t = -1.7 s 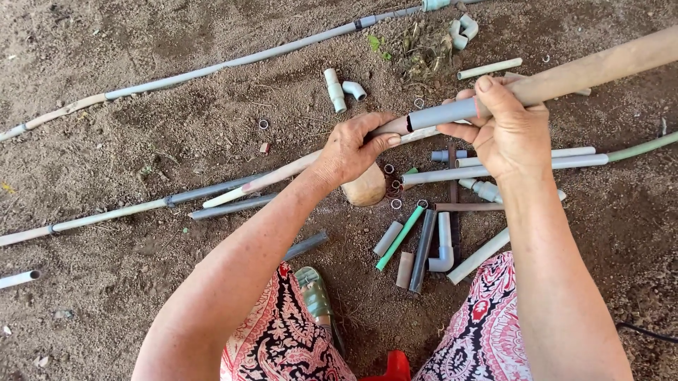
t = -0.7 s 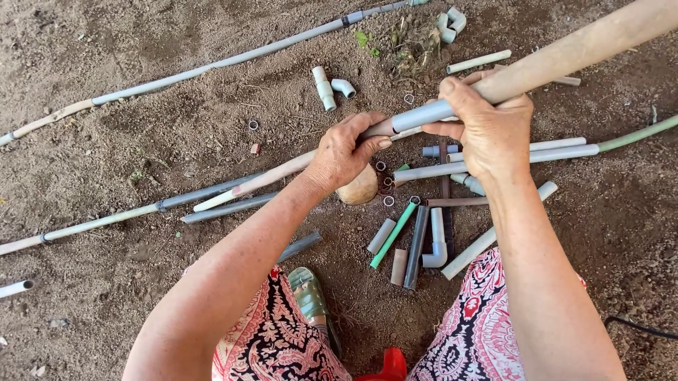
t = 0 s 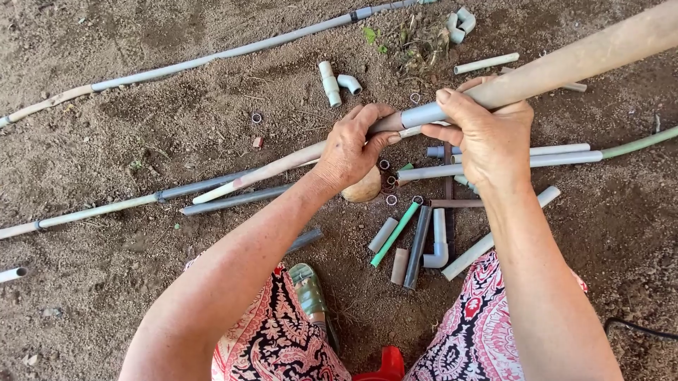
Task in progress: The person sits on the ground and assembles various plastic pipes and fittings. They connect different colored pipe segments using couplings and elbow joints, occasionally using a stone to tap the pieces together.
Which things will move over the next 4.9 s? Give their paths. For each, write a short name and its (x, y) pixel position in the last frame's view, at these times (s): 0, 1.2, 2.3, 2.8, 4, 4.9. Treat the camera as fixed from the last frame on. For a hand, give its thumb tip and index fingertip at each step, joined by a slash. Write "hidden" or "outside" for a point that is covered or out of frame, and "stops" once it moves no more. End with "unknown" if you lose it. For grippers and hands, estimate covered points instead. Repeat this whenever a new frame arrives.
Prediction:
pinkish pipe with white tip: (297, 159) (309, 155) (312, 155) (311, 155) (313, 176) (311, 179)
long wide tan pipe: (588, 56) (625, 82) (613, 92) (621, 106) (605, 62) (593, 68)
short blue-grey pipe piece: (426, 114) (488, 95) (460, 113) (457, 124) (444, 139) (438, 140)
left hand: (400, 136)/(393, 112) (412, 129)/(415, 101) (417, 138)/(416, 108) (411, 143)/(414, 108) (416, 159)/(408, 154) (431, 169)/(408, 154)
right hand: (446, 92)/(464, 93) (524, 87)/(538, 68) (478, 112)/(505, 87) (471, 129)/(492, 102) (466, 104)/(465, 105) (454, 106)/(458, 108)

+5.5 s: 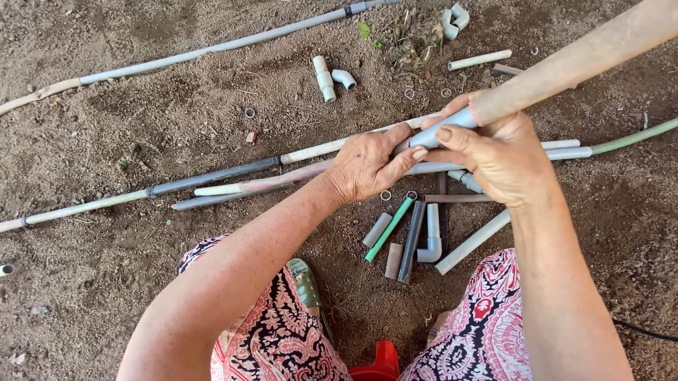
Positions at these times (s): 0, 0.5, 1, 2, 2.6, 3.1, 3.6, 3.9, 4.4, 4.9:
pinkish pipe with white tip: (303, 173) (301, 172) (302, 170) (298, 169) (300, 167) (289, 167) (298, 172) (300, 183) (297, 168) (293, 162)
long wide tan pipe: (588, 56) (592, 66) (596, 66) (588, 78) (590, 83) (594, 44) (568, 41) (636, 72) (627, 55) (573, 77)
short blue-grey pipe piece: (443, 128) (441, 127) (438, 126) (432, 126) (438, 127) (434, 129) (424, 131) (409, 166) (383, 222) (383, 222)
left hand: (420, 153)/(406, 147) (419, 149)/(400, 140) (422, 159)/(399, 137) (399, 148)/(392, 129) (398, 146)/(392, 130) (399, 142)/(400, 118) (404, 159)/(397, 144) (389, 184)/(384, 177) (390, 145)/(391, 133) (396, 137)/(395, 119)
right hand: (445, 134)/(442, 114) (440, 135)/(444, 110) (440, 134)/(444, 106) (427, 132)/(439, 107) (437, 132)/(443, 109) (438, 121)/(441, 111) (451, 86)/(440, 94) (607, 71)/(582, 77) (598, 64)/(555, 69) (479, 96)/(482, 87)

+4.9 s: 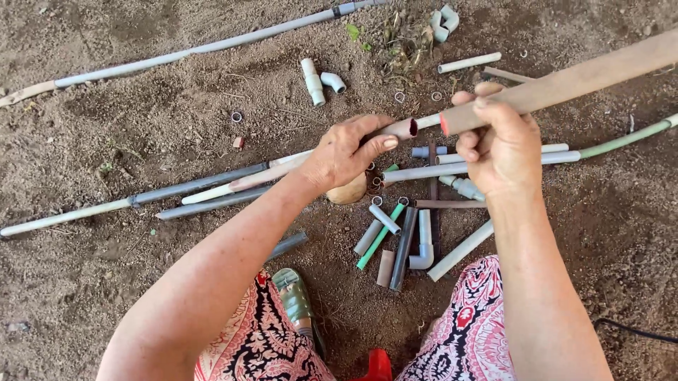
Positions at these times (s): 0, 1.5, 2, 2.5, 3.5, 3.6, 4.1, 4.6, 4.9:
pinkish pipe with white tip: (290, 166) (286, 167) (284, 174) (277, 176) (190, 169) (174, 176) (169, 214) (173, 203) (184, 203)
long wide tan pipe: (577, 80) (546, 83) (541, 97) (491, 113) (452, 125) (432, 133) (365, 164) (360, 159) (353, 167)
left hand: (395, 141)/(394, 122) (400, 147)/(399, 120) (376, 163)/(355, 153) (378, 154)/(359, 147) (246, 179)/(247, 171) (223, 182)/(230, 175) (305, 157)/(299, 122) (374, 156)/(405, 121) (372, 170)/(390, 128)
right hand: (480, 99)/(484, 89) (428, 110)/(439, 109) (466, 102)/(468, 104) (448, 108)/(449, 107) (513, 102)/(509, 95) (500, 108)/(501, 103) (396, 146)/(396, 150) (406, 179)/(406, 170) (394, 211)/(396, 202)

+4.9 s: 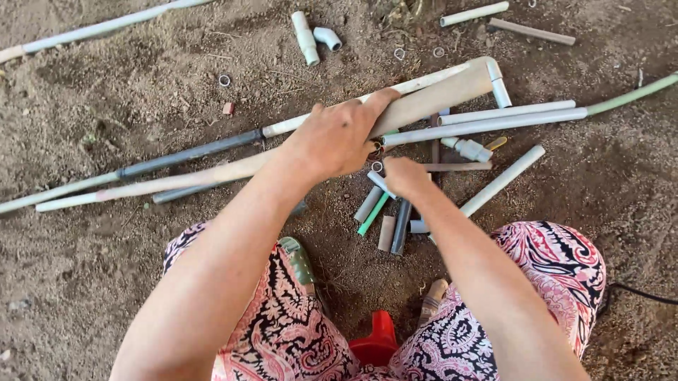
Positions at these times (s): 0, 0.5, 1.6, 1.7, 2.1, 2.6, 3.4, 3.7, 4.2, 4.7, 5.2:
pinkish pipe with white tip: (154, 186) (160, 177) (202, 149) (204, 147) (207, 140) (206, 139) (159, 181) (133, 196) (133, 208) (149, 208) (139, 203)
long wide tan pipe: (344, 138) (332, 139) (322, 129) (322, 129) (324, 126) (327, 127) (324, 137) (316, 136) (320, 146) (324, 148) (313, 144)
straight off-white pipe: (507, 112) (507, 112) (507, 112) (507, 112) (510, 122) (514, 120) (526, 100) outside outside outside outside
left hand: (366, 140)/(385, 91) (364, 145)/(375, 95) (366, 143)/(372, 102) (367, 141)/(372, 102) (369, 138)/(370, 100) (367, 138)/(370, 100) (361, 138)/(374, 95) (363, 127)/(375, 99) (423, 123)/(420, 80) (414, 110)/(418, 75) (426, 102)/(418, 77)
right hand: (389, 179)/(390, 170) (379, 183)/(380, 171) (438, 129)/(449, 126) (433, 127)/(443, 131) (429, 139)/(451, 131) (440, 131)/(446, 135) (491, 89)/(511, 104) outside (532, 23)/(543, 12) (489, 35)/(497, 17) (482, 38)/(488, 20)

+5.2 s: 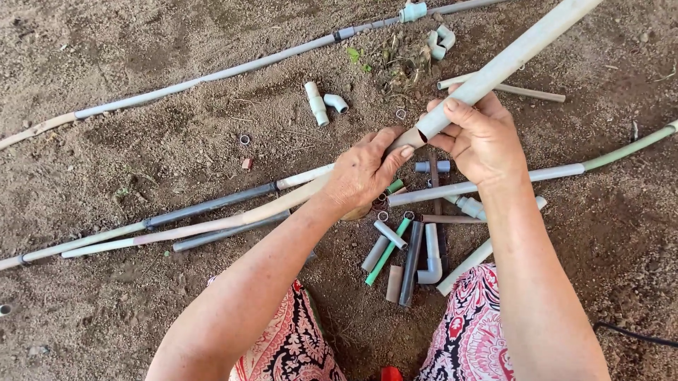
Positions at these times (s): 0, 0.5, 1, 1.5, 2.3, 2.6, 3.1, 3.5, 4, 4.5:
pinkish pipe with white tip: (175, 234) (175, 237) (173, 240) (176, 243) (173, 241) (170, 235) (176, 233) (168, 237) (178, 243) (190, 236)
long wide tan pipe: (318, 186) (318, 186) (314, 188) (316, 197) (314, 201) (314, 203) (309, 198) (307, 200) (316, 202) (322, 199)
straight off-white pipe: (511, 59) (510, 60) (522, 66) (512, 92) (520, 194) (509, 191) (509, 179) stops
thin brown pipe: (456, 219) (456, 219) (456, 219) (456, 219) (456, 219) (456, 219) (459, 227) (462, 190) (502, 86) (525, 79)
left hand: (408, 151)/(403, 131) (405, 145)/(400, 132) (404, 144)/(398, 134) (404, 152)/(396, 147) (411, 159)/(404, 153) (413, 166)/(405, 167) (405, 161)/(396, 156) (408, 160)/(402, 152) (413, 163)/(410, 141) (413, 168)/(411, 153)
right hand: (450, 101)/(455, 88) (446, 102)/(455, 91) (440, 103)/(457, 92) (454, 111)/(452, 114) (479, 188)/(484, 187) (433, 200)/(432, 202) (438, 215)/(443, 227) (452, 174)/(463, 177) (495, 90)/(489, 73) (487, 88)/(471, 98)

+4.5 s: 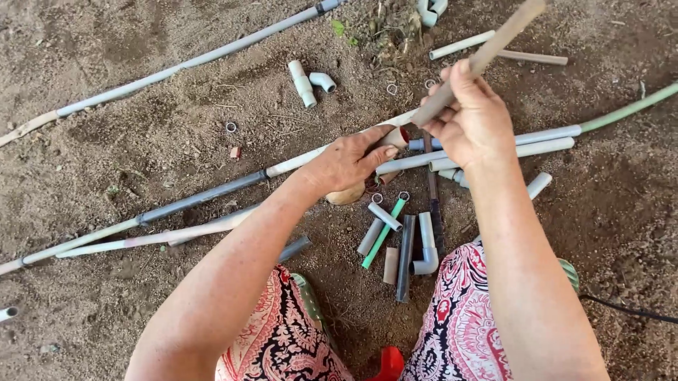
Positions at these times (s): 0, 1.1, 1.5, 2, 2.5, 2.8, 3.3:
pinkish pipe with white tip: (166, 236) (162, 232) (168, 234) (169, 226) (172, 223) (180, 214) (194, 193)
long wide tan pipe: (302, 189) (294, 187) (290, 190) (290, 186) (292, 184) (298, 181) (306, 165)
thin brown pipe: (479, 60) (475, 91) (460, 171) (458, 187) (470, 196) (465, 200) (465, 200)
long grey, green and white joined pipe: (581, 128) (581, 128) (581, 128) (581, 128) (581, 128) (567, 127) (569, 116)
left hand: (393, 153)/(392, 135) (389, 149)/(386, 130) (380, 139)/(380, 121) (386, 143)/(385, 125) (384, 144)/(383, 128) (380, 141)/(380, 127) (386, 141)/(382, 121)
right hand: (464, 63)/(449, 74) (461, 82)/(454, 89) (448, 154)/(452, 170) (444, 173)/(460, 194) (454, 167)/(466, 172) (399, 157)/(412, 153) (400, 154)/(402, 154)

